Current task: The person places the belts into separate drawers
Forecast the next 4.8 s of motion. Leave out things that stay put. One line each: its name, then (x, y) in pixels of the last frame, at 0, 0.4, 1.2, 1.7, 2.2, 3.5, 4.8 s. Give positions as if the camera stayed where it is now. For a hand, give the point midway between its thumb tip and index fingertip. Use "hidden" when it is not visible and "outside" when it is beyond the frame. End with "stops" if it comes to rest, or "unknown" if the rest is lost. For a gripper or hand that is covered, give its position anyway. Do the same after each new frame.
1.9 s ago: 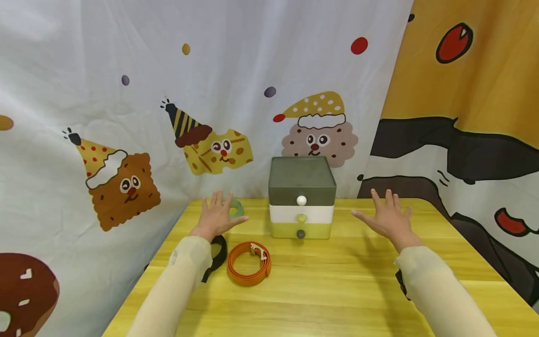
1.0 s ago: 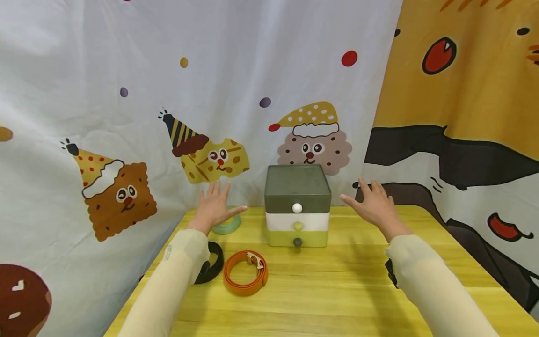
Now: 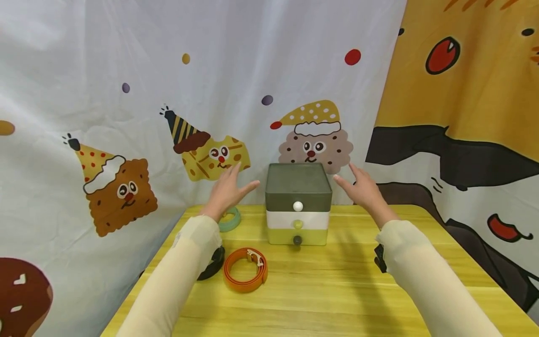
left hand: (250, 171) (256, 166) (269, 166) (276, 175) (282, 185) (297, 205) (302, 207)
right hand: (346, 168) (346, 164) (341, 166) (337, 171) (334, 175) (329, 183) (330, 183)

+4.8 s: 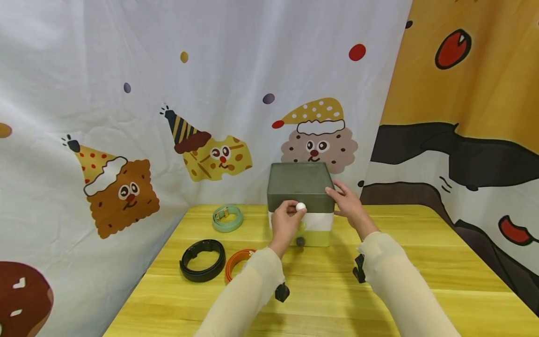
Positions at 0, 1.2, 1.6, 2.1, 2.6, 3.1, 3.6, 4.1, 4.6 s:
dark green drawer with white knob: (301, 203) (301, 209) (302, 213) (302, 217) (303, 220) (303, 222) stops
left hand: (304, 208) (304, 215) (304, 219) (304, 226) (304, 230) (305, 235) (307, 241) (300, 243) (282, 238)

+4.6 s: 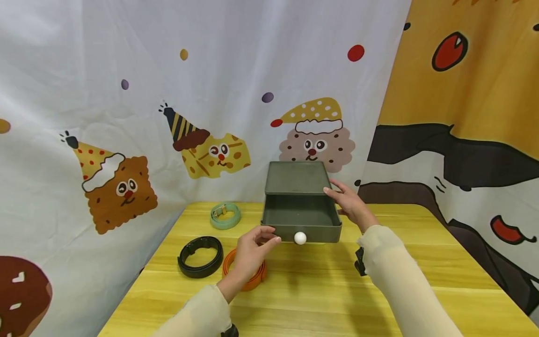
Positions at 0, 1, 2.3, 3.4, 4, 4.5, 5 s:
left hand: (280, 236) (223, 210) (184, 248) (187, 258) (190, 262) (189, 266) (191, 270)

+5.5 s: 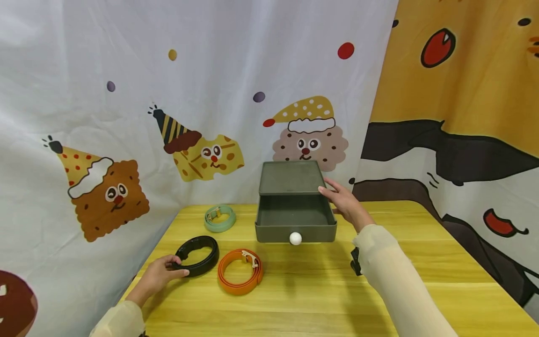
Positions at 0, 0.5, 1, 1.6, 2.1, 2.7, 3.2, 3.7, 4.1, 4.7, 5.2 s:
coiled black belt: (196, 256) (193, 252) (194, 239) (198, 225) (204, 217) (213, 207) (231, 196) (253, 193) (271, 193) (287, 201) (293, 208)
left hand: (185, 271) (182, 267) (182, 255) (184, 240) (188, 230) (195, 218) (211, 206) (234, 200) (253, 201) (269, 207) (274, 210)

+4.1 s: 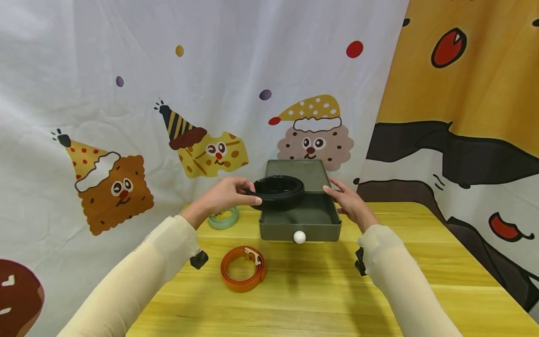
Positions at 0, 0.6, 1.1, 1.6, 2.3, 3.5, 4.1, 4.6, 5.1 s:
coiled black belt: (277, 192) (293, 200) (297, 207) stops
left hand: (258, 199) (274, 205) (279, 209) (284, 210) (288, 211) (283, 188) (284, 197) (285, 213) (290, 227)

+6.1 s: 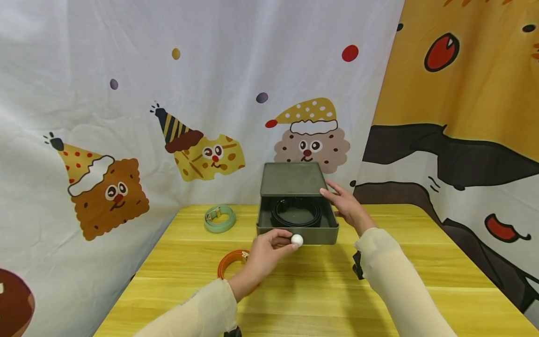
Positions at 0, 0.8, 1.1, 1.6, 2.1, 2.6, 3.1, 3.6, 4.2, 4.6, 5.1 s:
dark green drawer with white knob: (297, 230) (297, 229) (298, 227) (296, 223) (297, 219) (296, 214) (296, 210) (295, 206) stops
left hand: (297, 242) (300, 239) (300, 237) (300, 232) (300, 226) (299, 220) (298, 215) (297, 211) (296, 207) stops

